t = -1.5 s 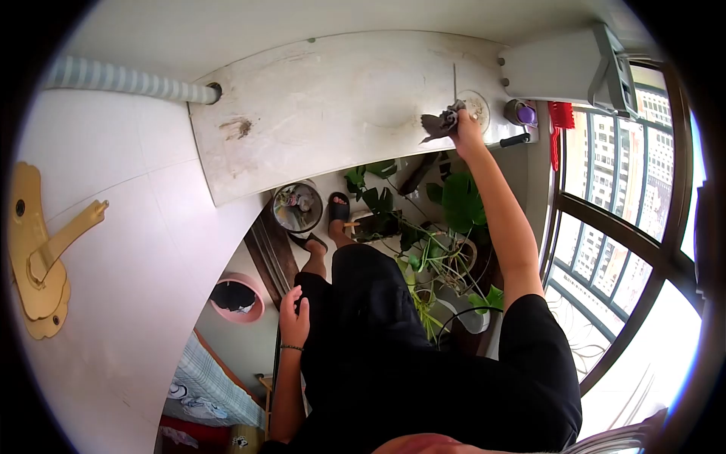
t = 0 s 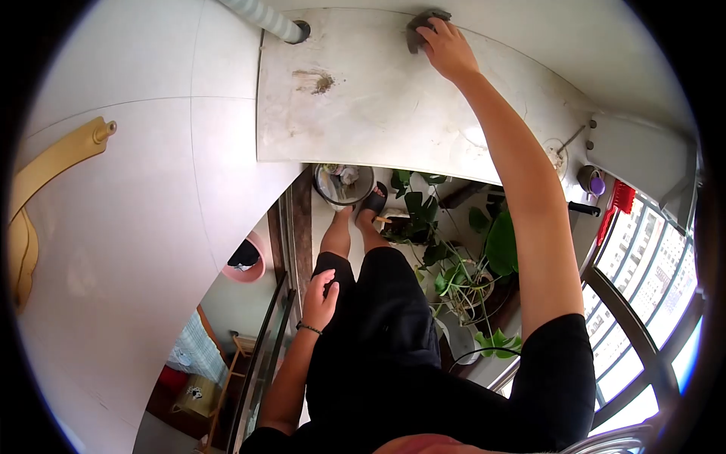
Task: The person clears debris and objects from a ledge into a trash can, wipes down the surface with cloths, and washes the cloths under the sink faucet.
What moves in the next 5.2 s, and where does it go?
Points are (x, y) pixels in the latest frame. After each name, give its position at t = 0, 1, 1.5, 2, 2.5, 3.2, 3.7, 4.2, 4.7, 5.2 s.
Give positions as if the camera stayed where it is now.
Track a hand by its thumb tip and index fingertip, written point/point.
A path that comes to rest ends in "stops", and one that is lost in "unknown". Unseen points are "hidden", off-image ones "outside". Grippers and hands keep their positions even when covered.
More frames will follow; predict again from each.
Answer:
dark gray cloth: (422, 28) (321, 90) (325, 64) (309, 172) (307, 54) (283, 66) (303, 192) (356, 190) (373, 194) (429, 310)
round trash can with liner: (344, 182) (349, 194) (339, 193) (328, 197) (325, 196) (319, 197) (321, 200) (345, 185) (359, 183) (362, 180)
left hand: (336, 283)/(333, 272) (337, 196)/(331, 199) (320, 205)/(322, 204) (301, 208)/(302, 213) (297, 210)/(295, 214) (290, 209)/(288, 213) (294, 213)/(295, 217) (329, 194)/(328, 194) (345, 189)/(332, 190) (307, 262)/(303, 248)
right hand: (429, 41)/(422, 29) (338, 98)/(318, 85) (335, 62)/(321, 50) (329, 183)/(311, 175) (318, 60)/(302, 48) (294, 70)/(275, 62) (322, 198)/(308, 191) (368, 184)/(358, 179) (383, 192)/(377, 184) (443, 308)/(434, 293)

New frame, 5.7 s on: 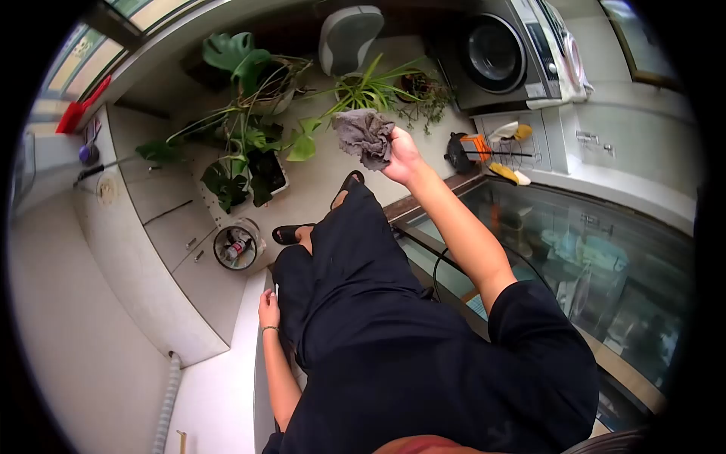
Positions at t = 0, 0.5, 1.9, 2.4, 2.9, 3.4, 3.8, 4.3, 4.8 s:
dark gray cloth: (364, 137) (596, 167) (610, 182) (603, 163) (595, 154) (610, 153) stops
white cloth: hidden hidden (592, 152) (575, 147) (584, 145) (590, 149) (584, 145) (586, 149) (597, 139)
left hand: (272, 294)/(270, 291) (403, 170)/(398, 162) (581, 144)/(581, 142) (565, 147)/(569, 143) (582, 140)/(578, 145) (584, 152)/(582, 151) (576, 137)/(572, 143) (586, 145)/(582, 146) (595, 139)/(592, 138)
right hand: (377, 123)/(354, 118) (543, 154)/(545, 143) (581, 183)/(581, 176) (579, 170)/(577, 165) (572, 159)/(570, 156) (585, 149)/(582, 150) (586, 148)/(584, 148) (583, 153)/(579, 153) (585, 139)/(582, 138)

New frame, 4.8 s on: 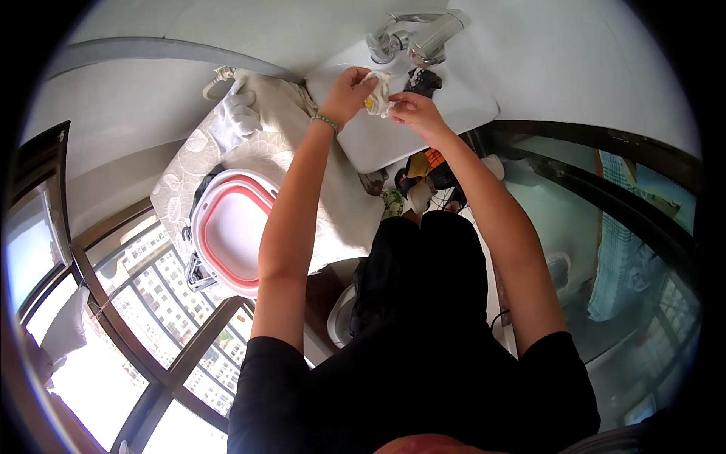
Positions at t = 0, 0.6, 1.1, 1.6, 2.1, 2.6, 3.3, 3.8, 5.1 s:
white cloth: (378, 94) (390, 100) (387, 101) (433, 79) (415, 76) (406, 85) (393, 99) hidden (393, 101)
left hand: (375, 80)/(374, 78) (382, 82)/(389, 72) (368, 125)/(363, 115) (416, 69)/(425, 71) (428, 91)/(422, 84) (423, 111)/(415, 110) (392, 109)/(389, 92) (399, 121)/(392, 120) (382, 98)/(382, 86)
right hand: (393, 109)/(389, 102) (378, 118)/(381, 83) (401, 72)/(390, 73) (458, 51)/(441, 49) (424, 61)/(413, 69) (416, 95)/(392, 82) (401, 119)/(405, 117) (405, 109)/(378, 95) (393, 112)/(394, 93)

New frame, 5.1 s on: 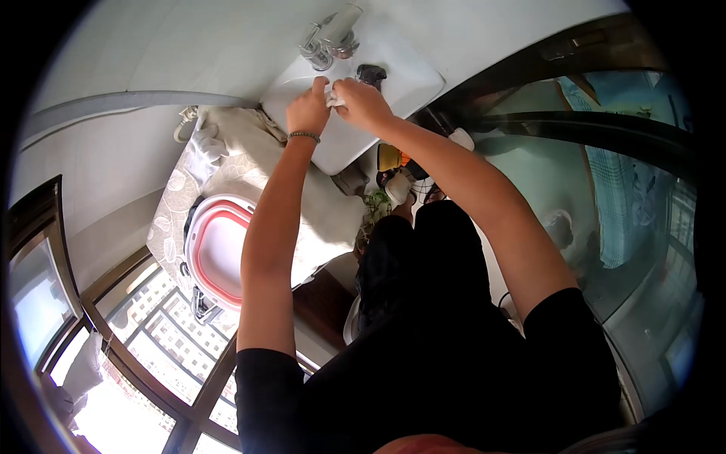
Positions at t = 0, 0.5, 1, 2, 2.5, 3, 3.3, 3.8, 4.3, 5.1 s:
white cloth: (332, 96) (447, 175) (571, 346) (534, 422) (520, 429) (527, 426) (532, 424) (530, 428) (526, 420) (520, 403)
left hand: (327, 98)/(323, 88) (446, 198)/(441, 170) (571, 338)/(571, 331) (535, 424)/(537, 420) (524, 431)/(522, 431) (530, 428)/(530, 426) (533, 432)/(532, 430) (538, 426)/(540, 424) (536, 420)/(537, 418) (527, 400)/(529, 402)
right hand: (339, 108)/(336, 91) (459, 221)/(456, 202) (569, 362)/(568, 360) (529, 423)/(533, 423) (515, 427)/(518, 427) (520, 428)/(519, 426) (528, 420)/(527, 418) (518, 432)/(518, 433) (515, 426)/(513, 426) (513, 406)/(512, 407)

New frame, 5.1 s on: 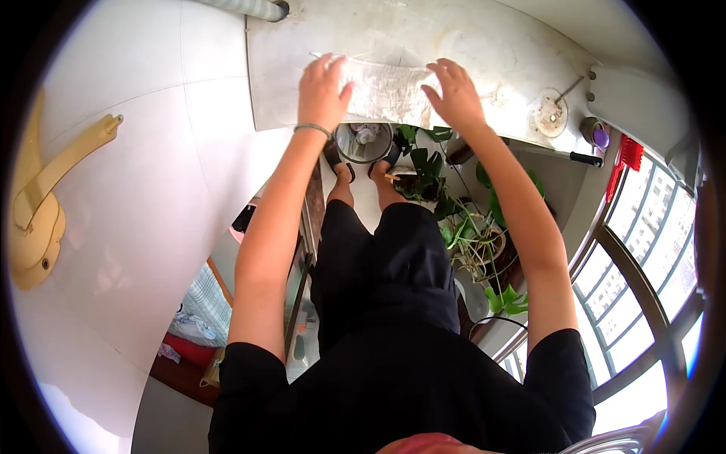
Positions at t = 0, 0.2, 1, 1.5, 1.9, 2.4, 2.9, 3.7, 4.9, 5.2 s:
white cloth: (387, 91) (378, 79) (381, 4) (376, 74) (378, 9) outside (330, 16) (320, 23) (273, 27) (275, 32)
left hand: (352, 84)/(346, 62) (377, 101)/(368, 77) (377, 8)/outside (381, 100)/(373, 74) (378, 20)/outside (364, 8)/outside (334, 29)/(317, 10) (320, 36)/(310, 15) (274, 36)/(256, 23) (274, 46)/(257, 33)
right hand: (424, 89)/(429, 70) (385, 110)/(399, 82) (388, 8)/outside (386, 101)/(387, 77) (386, 21)/(386, 3) (367, 4)/outside (340, 26)/(338, 8) (329, 38)/(326, 20) (277, 36)/(270, 22) (277, 46)/(270, 30)

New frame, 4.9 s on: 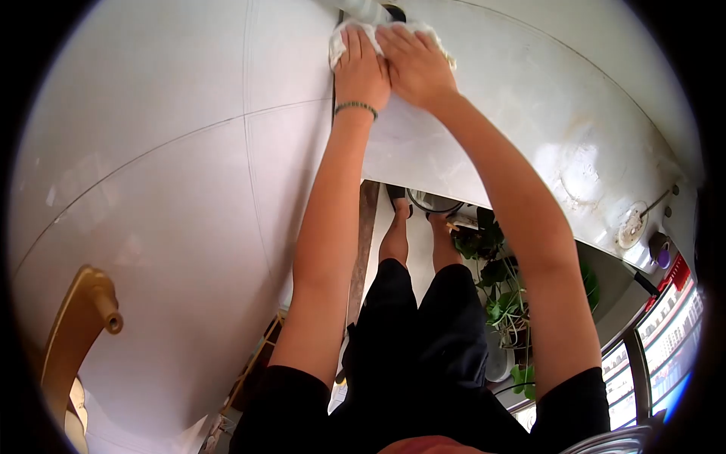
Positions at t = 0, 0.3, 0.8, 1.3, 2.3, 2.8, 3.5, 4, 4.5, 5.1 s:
white cloth: (383, 43) (386, 51) (377, 138) (392, 45) (516, 98) (556, 157) (574, 164) (618, 129) (612, 176) (640, 147)
left hand: (382, 56)/(360, 30) (380, 70)/(359, 44) (369, 165)/(352, 134) (380, 63)/(368, 34) (507, 123)/(509, 92) (552, 177)/(555, 147) (565, 191)/(573, 164) (612, 143)/(619, 121) (603, 197)/(614, 176) (636, 157)/(643, 139)
right hand: (389, 58)/(380, 35) (386, 73)/(379, 47) (378, 171)/(370, 141) (392, 69)/(389, 40) (516, 128)/(525, 100) (558, 179)/(568, 155) (569, 190)/(581, 168) (613, 143)/(623, 126) (604, 196)/(618, 180) (636, 158)/(645, 145)

